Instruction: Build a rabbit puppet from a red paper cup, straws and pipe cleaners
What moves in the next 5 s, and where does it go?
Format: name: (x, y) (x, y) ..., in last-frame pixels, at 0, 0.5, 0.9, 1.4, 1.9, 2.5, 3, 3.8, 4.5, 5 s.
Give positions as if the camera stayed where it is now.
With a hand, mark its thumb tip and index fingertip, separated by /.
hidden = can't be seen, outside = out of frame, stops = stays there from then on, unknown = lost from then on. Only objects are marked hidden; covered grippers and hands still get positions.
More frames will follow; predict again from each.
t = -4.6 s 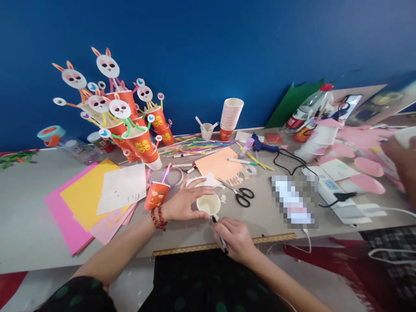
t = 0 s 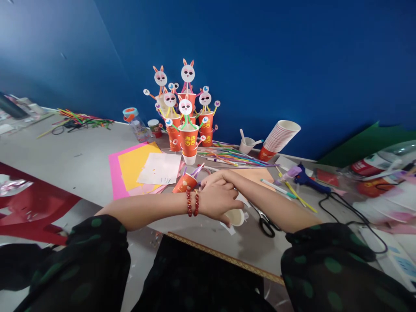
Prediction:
short white paper cup: (235, 217) (235, 217) (235, 217) (235, 217) (235, 215) (264, 160) (289, 165) (287, 164) stops
black pen: hidden hidden hidden (222, 175) (252, 195) (270, 220) (299, 234) (261, 219) (246, 183) (248, 185)
left hand: (232, 227)/(238, 208) (235, 226)/(239, 208) (235, 225)/(239, 208) (233, 226)/(240, 207) (235, 228)/(238, 209) (263, 170)/(269, 151) (287, 166)/(288, 159) (276, 166)/(281, 159) (223, 202)/(229, 189) (219, 179)/(222, 180)

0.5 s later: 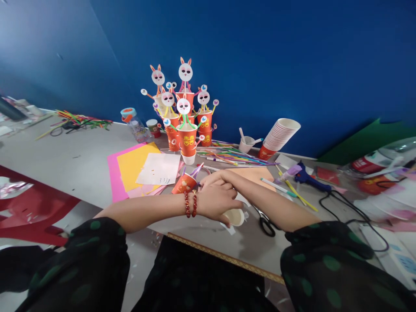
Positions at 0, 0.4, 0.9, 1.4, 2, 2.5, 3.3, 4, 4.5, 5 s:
short white paper cup: (235, 217) (235, 217) (235, 217) (234, 215) (263, 160) (289, 164) (287, 163) stops
black pen: hidden hidden (222, 175) (251, 195) (270, 220) (300, 234) (262, 219) (246, 183) (248, 185) (244, 188)
left hand: (234, 226)/(238, 208) (235, 225)/(239, 208) (233, 226)/(240, 207) (235, 228)/(238, 209) (263, 169)/(268, 150) (287, 165)/(288, 157) (276, 165)/(281, 158) (223, 202)/(229, 189) (219, 179)/(222, 180) (221, 171)/(224, 175)

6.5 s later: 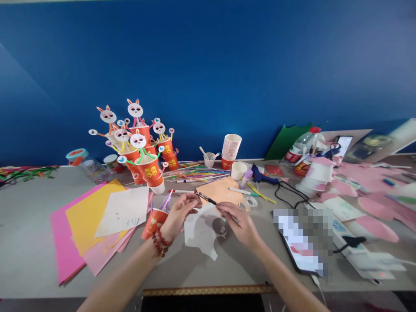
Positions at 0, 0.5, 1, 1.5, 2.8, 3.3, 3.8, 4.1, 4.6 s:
black pen: (218, 208) (243, 203) (247, 203) (252, 207) stops
red paper cup with straws: (155, 224) (155, 224) (155, 224) (155, 224) (159, 222) (169, 203) (169, 200) stops
left hand: (197, 201)/(198, 199) (200, 222)/(203, 219) (194, 220)/(197, 209) (191, 220)/(197, 211) (165, 228)/(152, 201) (169, 206)/(160, 186) (169, 206)/(163, 189) (190, 229)/(193, 211) (188, 228)/(195, 214)
right hand: (227, 212)/(217, 209) (256, 217)/(246, 210) (261, 221)/(250, 209) (254, 221)/(249, 211) (247, 232)/(247, 230) (248, 233)/(248, 231) (250, 234)/(249, 233) (251, 234)/(252, 233) (253, 233)/(248, 227)

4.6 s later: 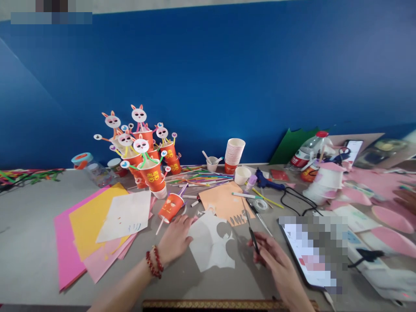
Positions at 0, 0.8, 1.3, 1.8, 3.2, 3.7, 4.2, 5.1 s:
black-handled scissors: (253, 237) (248, 220) (237, 205) (235, 206) (214, 220) stops
white paper with cutouts: (211, 242) (202, 216) (199, 204) (195, 209) (185, 199) stops
left hand: (190, 236)/(197, 221) (186, 216)/(189, 214) (187, 208)/(185, 205) (199, 221)/(201, 218) (197, 216)/(201, 226) (196, 214)/(202, 226) (197, 212)/(202, 226) (197, 211)/(201, 221)
right hand: (258, 243)/(253, 236) (238, 222)/(242, 216) (226, 211)/(231, 206) (223, 210)/(228, 205) (210, 224)/(212, 229) (210, 224)/(214, 230) stops

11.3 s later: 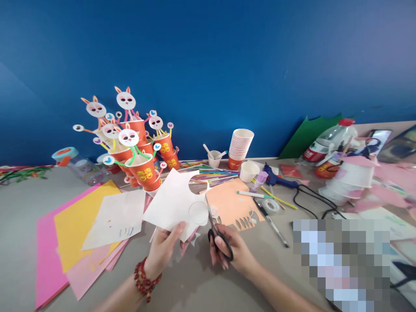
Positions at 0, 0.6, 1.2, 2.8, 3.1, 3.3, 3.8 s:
left hand: (184, 222)/(188, 230) (182, 220)/(185, 232) (179, 219)/(181, 224) (172, 215)/(175, 212) unknown
right hand: (214, 236)/(215, 244) (213, 237)/(217, 244) (212, 237)/(217, 244) (212, 244)/(226, 245) (213, 246)/(224, 244) (213, 245)/(224, 244) (215, 241)/(223, 246)

